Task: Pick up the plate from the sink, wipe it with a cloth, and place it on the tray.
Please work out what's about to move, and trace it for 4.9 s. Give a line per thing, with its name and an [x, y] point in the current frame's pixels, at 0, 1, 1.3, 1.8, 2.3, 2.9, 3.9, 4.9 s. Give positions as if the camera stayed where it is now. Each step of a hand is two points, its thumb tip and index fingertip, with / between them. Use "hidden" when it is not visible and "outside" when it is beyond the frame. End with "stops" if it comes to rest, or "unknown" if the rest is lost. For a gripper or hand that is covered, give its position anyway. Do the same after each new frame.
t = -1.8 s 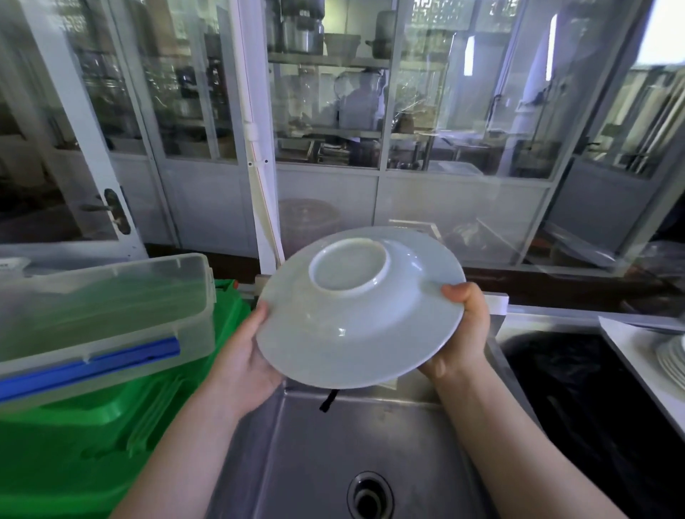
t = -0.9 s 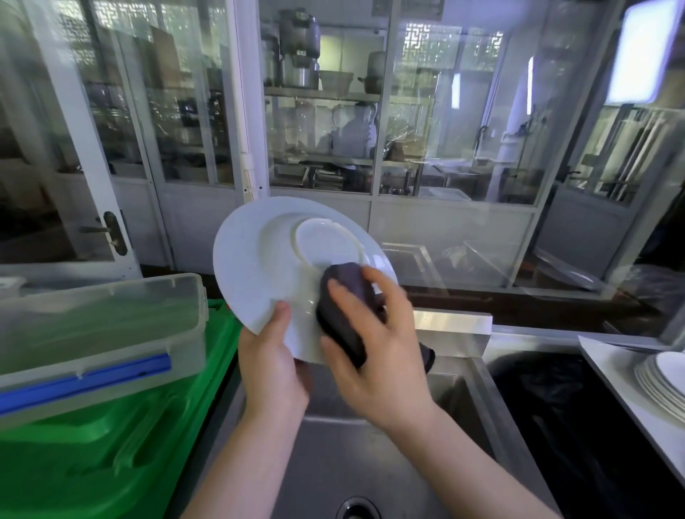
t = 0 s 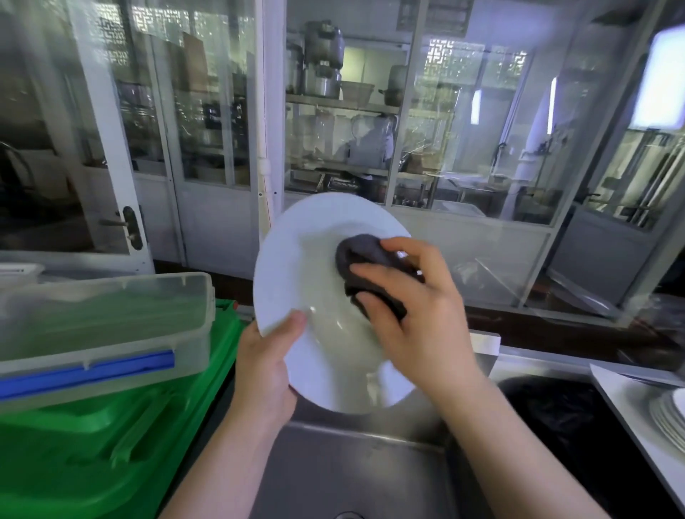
pale blue wide-rimmed plate: [336, 303] [350, 334] [336, 328] [338, 326] [300, 311] [326, 338] [301, 342] [343, 359]
dark gray and yellow cloth: [370, 270] [351, 276] [388, 282] [387, 269] [401, 314] [403, 291] [411, 355] [452, 359]
left hand: [305, 316]/[310, 289] [322, 334]/[324, 320] [304, 334]/[313, 319] [303, 336]/[311, 319] [249, 326]/[260, 292] [264, 345]/[283, 316] [243, 358]/[257, 329] [267, 346]/[285, 331]
right hand: [366, 290]/[361, 266] [328, 240]/[317, 223] [372, 237]/[364, 220] [368, 241]/[356, 208] [392, 311]/[385, 273] [391, 273]/[382, 236] [420, 323]/[421, 303] [423, 316]/[415, 316]

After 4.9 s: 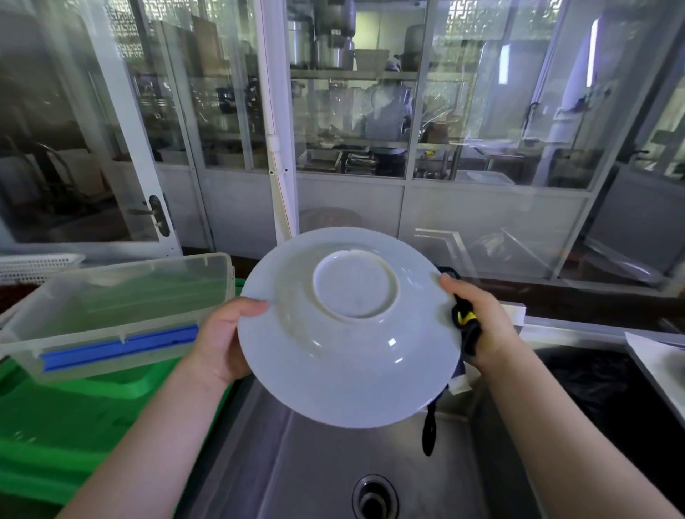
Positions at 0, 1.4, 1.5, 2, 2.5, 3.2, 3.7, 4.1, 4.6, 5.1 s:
pale blue wide-rimmed plate: [350, 325] [328, 310] [331, 316] [335, 338] [329, 314] [369, 294] [336, 327] [358, 352] [383, 398] [380, 438]
dark gray and yellow cloth: [462, 324] [389, 295] [378, 295] [403, 319] [434, 395] [417, 404] [367, 347] [397, 345] [365, 346] [434, 398]
left hand: [274, 313]/[292, 299] [310, 337]/[318, 308] [317, 345]/[325, 313] [318, 367]/[329, 334] [276, 340]/[288, 304] [316, 321]/[312, 301] [339, 363]/[345, 329] [337, 398]/[351, 360] [356, 437]/[375, 401] [352, 490]/[367, 434]
right hand: [432, 283]/[425, 283] [391, 305]/[379, 291] [380, 311]/[365, 301] [398, 314]/[393, 281] [445, 325]/[421, 331] [377, 330]/[368, 317] [367, 384]/[352, 359] [401, 362]/[378, 347] [368, 366]/[355, 344] [441, 395]/[425, 372]

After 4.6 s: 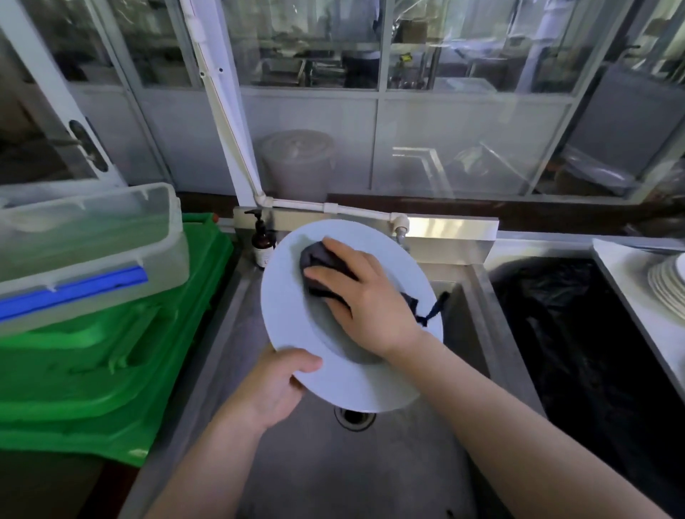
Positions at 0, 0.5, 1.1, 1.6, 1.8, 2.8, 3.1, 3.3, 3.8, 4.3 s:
pale blue wide-rimmed plate: [345, 323] [344, 361] [318, 476] outside outside outside outside outside outside outside
dark gray and yellow cloth: [326, 272] [404, 317] outside outside outside outside stops
left hand: [317, 364]/[336, 328] [316, 412]/[330, 359] outside/[290, 481] outside outside outside outside outside outside outside
right hand: [329, 292]/[314, 271] [408, 314]/[393, 293] outside/[520, 513] outside outside outside outside outside outside outside

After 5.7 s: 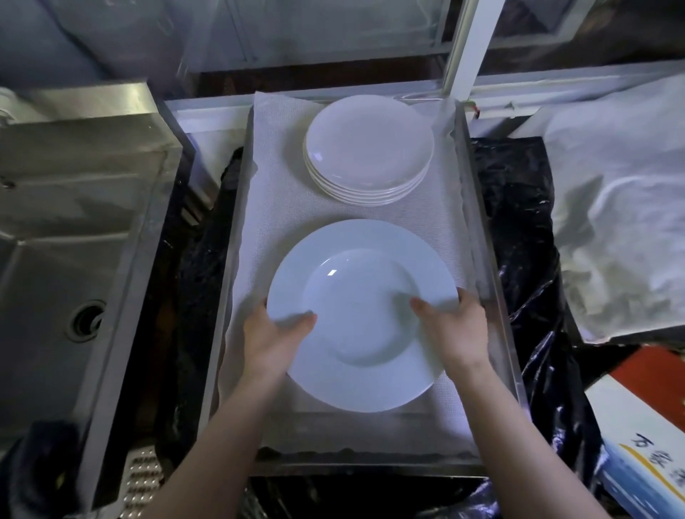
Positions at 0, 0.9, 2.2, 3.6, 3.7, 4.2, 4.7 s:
pale blue wide-rimmed plate: [363, 314] [353, 434] hidden hidden hidden hidden hidden
left hand: [317, 316]/[298, 301] [291, 408]/[287, 323] unknown
right hand: [412, 299]/[431, 295] [435, 483]/[524, 439] unknown

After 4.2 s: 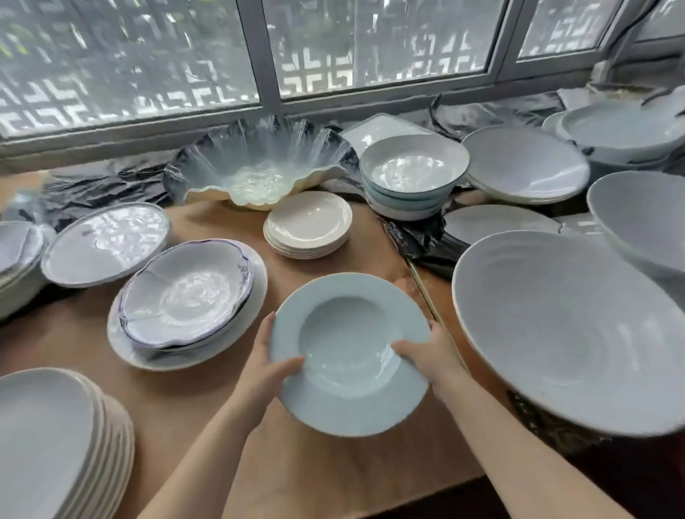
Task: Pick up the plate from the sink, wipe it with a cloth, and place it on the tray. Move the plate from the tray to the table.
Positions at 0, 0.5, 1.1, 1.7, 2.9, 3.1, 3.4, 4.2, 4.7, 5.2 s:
pale blue wide-rimmed plate: [350, 352] [350, 317] [356, 305] [355, 301] hidden hidden hidden hidden hidden hidden
left hand: [307, 362]/[280, 311] [318, 322]/[299, 285] [320, 312]/[300, 283] [291, 328]/[282, 304] unknown
right hand: [392, 345]/[409, 322] [387, 311]/[393, 298] [392, 292]/[399, 272] [384, 311]/[391, 283] unknown

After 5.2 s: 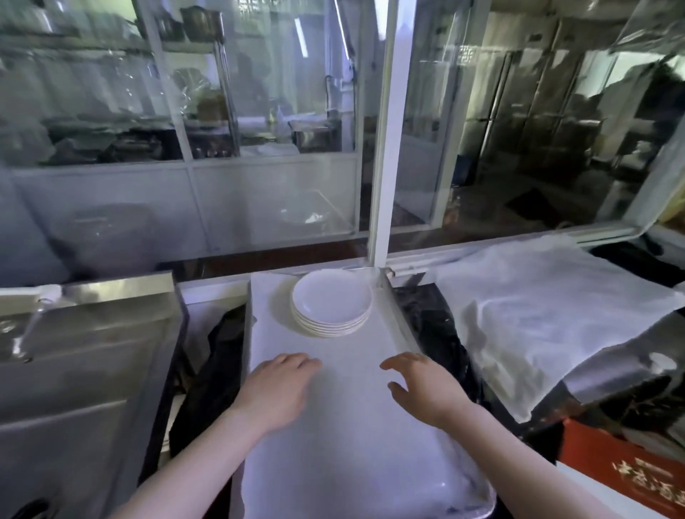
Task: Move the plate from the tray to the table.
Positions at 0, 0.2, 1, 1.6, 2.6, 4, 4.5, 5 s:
stack of white plates: [332, 301] [332, 301] [330, 303] [309, 298] hidden hidden hidden hidden
left hand: [299, 380]/[320, 351] [310, 338]/[315, 319] [304, 303]/[298, 299] [280, 296]/[258, 284] unknown
right hand: [390, 379]/[378, 360] [385, 331]/[378, 318] [358, 290]/[358, 291] [334, 284]/[334, 259] unknown

